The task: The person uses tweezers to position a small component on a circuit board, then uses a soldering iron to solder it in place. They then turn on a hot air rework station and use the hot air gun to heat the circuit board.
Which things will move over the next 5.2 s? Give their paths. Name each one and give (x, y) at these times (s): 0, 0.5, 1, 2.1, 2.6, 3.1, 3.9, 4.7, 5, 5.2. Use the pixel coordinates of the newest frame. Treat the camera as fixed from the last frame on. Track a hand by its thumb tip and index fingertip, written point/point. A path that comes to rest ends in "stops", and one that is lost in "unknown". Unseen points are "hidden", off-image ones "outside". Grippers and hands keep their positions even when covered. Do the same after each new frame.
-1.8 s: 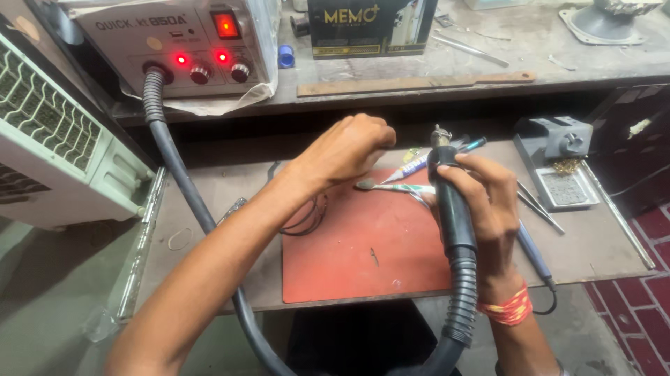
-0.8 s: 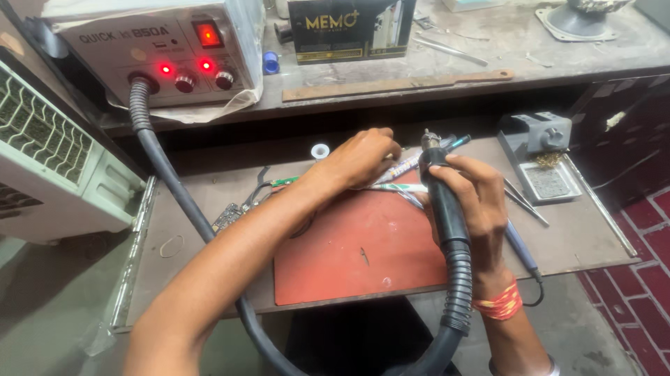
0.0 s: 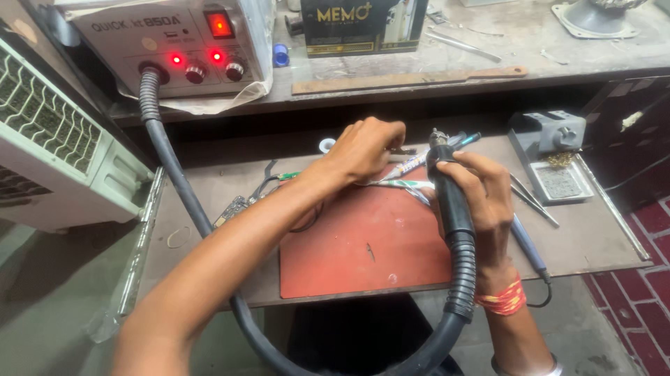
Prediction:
black hot air gun with hose: (450, 191) (446, 187) (448, 179) (449, 58) (405, 23) (387, 3) outside outside stops
small green circuit board: (403, 153) (398, 137) (377, 91) (377, 89) (379, 89) (379, 86) (384, 86) (386, 80) stops
left hand: (383, 148)/(395, 144) (373, 133)/(388, 123) (357, 90)/(358, 85) (367, 94)/(363, 84) (360, 95)/(362, 85) (365, 91)/(367, 76) (367, 91)/(370, 45) (371, 89)/(362, 35) stops
right hand: (422, 189)/(445, 163) (416, 181)/(440, 158) (420, 167)/(442, 148) (412, 95)/(427, 76) (389, 46)/(409, 38) (365, 5)/(395, 4) outside outside stops

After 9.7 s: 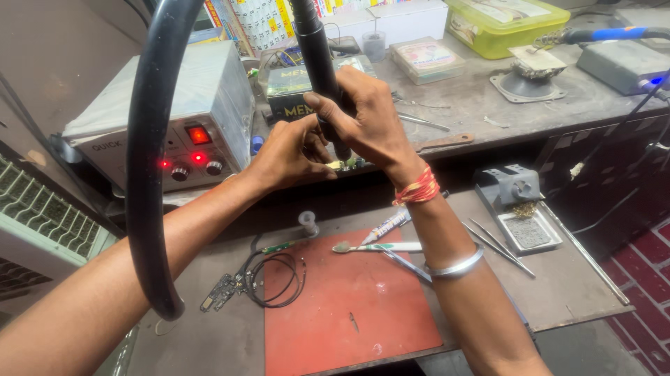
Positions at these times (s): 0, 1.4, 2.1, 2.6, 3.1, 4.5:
black hot air gun with hose: (322, 84) (323, 84) (328, 87) (338, 101) (357, 160) (373, 178)
small green circuit board: (345, 164) (346, 165) (348, 166) (344, 173) hidden (330, 169)
left hand: (332, 173)/(325, 139) (331, 173)/(323, 142) (330, 174)/(321, 144) (327, 173)/(326, 144) (326, 171)/(327, 155) (293, 145)/(290, 129)
right hand: (307, 99)/(320, 92) (309, 99)/(324, 94) (316, 103)/(333, 101) (327, 126)/(342, 114) (340, 179)/(348, 142) (365, 191)/(364, 161)

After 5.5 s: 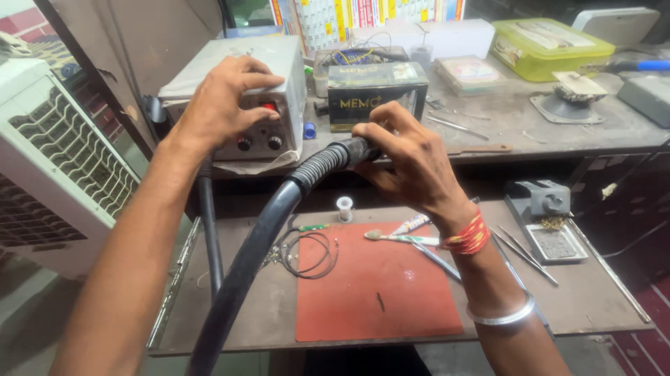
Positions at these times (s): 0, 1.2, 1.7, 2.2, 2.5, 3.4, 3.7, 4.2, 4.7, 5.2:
black hot air gun with hose: (363, 148) (380, 144) (374, 129) (377, 128) (368, 124) (361, 130) (364, 130) (333, 145) (331, 175) (333, 180)
small green circuit board: (382, 153) (382, 153) (382, 153) (382, 153) (382, 153) (384, 159) (391, 163) (445, 131) (404, 150) (393, 151)
left hand: (271, 117)/(281, 80) (308, 160)/(293, 165) (398, 166)/(379, 141) (386, 132)/(376, 113) (371, 129)/(361, 110) (364, 135)/(355, 119) (367, 138)/(358, 122) (330, 139)/(329, 137) (331, 152)/(332, 165) (330, 156)/(329, 157)
right hand: (356, 169)/(357, 130) (373, 163)/(387, 131) (386, 143)/(384, 115) (400, 153)/(419, 113) (408, 161)/(411, 144) (401, 166)/(399, 158) (408, 172)/(408, 165) (463, 140)/(465, 138) (424, 152)/(425, 144) (411, 153)/(410, 144)

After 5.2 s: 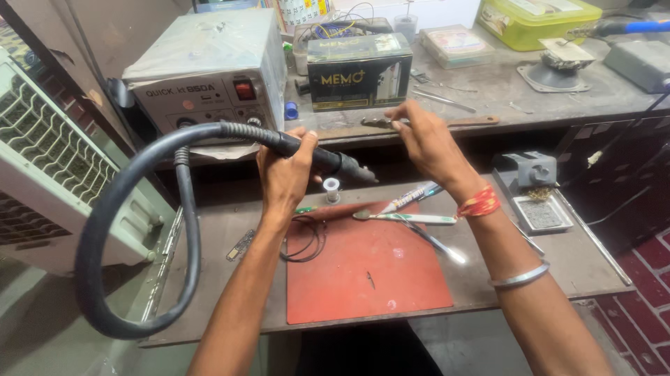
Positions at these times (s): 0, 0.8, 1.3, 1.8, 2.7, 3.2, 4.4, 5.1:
black hot air gun with hose: (317, 157) (313, 167) (305, 172) (309, 169) (310, 164) (312, 162) (317, 165) (322, 169)
small green circuit board: (378, 123) (363, 141) (366, 144) (367, 143) (365, 144) (366, 143) (373, 146) (366, 144)
left hand: (312, 132)/(312, 133) (307, 146)/(308, 155) (298, 155)/(303, 162) (296, 151)/(308, 140) (294, 147)/(307, 135) (296, 145)/(308, 136) (304, 150)/(313, 136) (317, 155)/(324, 135)
right hand: (397, 125)/(396, 115) (382, 141)/(383, 134) (384, 142)/(386, 135) (386, 141)/(385, 133) (384, 146)/(386, 140) (384, 144)/(386, 138) (389, 141)/(389, 138) (389, 151)/(377, 140)

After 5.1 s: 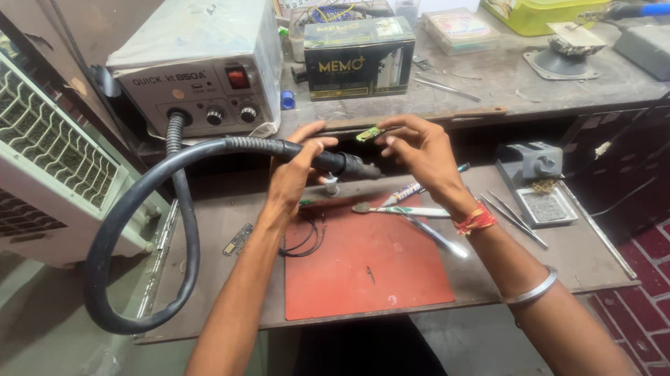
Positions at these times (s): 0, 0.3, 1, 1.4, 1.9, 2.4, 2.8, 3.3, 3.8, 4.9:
black hot air gun with hose: (322, 160) (325, 164) (320, 160) (316, 153) (336, 168) (333, 157) (341, 160) stops
long rusty metal ruler: (393, 119) (393, 119) (393, 119) (393, 119) (393, 119) (393, 119) (410, 117) stops
left hand: (317, 145)/(324, 124) (321, 149)/(329, 123) (318, 146)/(333, 142) (317, 135)/(329, 148) (337, 143)/(346, 141) (330, 130)/(347, 130) (341, 137)/(357, 132) (343, 135)/(359, 139) (344, 135)/(356, 138) (337, 137)/(353, 138)
right hand: (392, 141)/(380, 129) (389, 145)/(374, 134) (397, 139)/(388, 123) (403, 126)/(401, 114) (395, 129)/(386, 109) (389, 132)/(383, 113) (387, 138)/(384, 114) (398, 126)/(389, 113) (398, 126)/(389, 115) (398, 128)/(387, 119)

